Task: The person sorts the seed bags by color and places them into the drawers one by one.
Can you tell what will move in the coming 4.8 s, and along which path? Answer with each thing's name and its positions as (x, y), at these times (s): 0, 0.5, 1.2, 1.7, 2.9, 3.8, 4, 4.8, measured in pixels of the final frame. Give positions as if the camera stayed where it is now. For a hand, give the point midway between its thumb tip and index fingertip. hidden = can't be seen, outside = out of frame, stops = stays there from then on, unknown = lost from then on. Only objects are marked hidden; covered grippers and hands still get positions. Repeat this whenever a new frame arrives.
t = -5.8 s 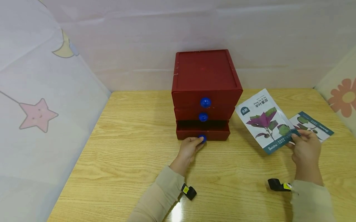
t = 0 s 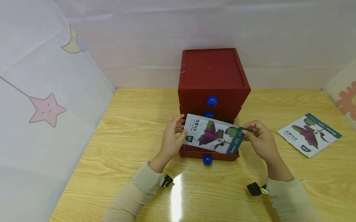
purple-leaf seed bag: (212, 134) (213, 136) (211, 139) (209, 140) stops
left hand: (190, 123) (191, 124) (190, 129) (191, 131) (197, 129) (199, 133) (200, 134) (203, 139)
right hand: (248, 130) (248, 131) (242, 131) (237, 132) (227, 131) (221, 132) (221, 132) (220, 138)

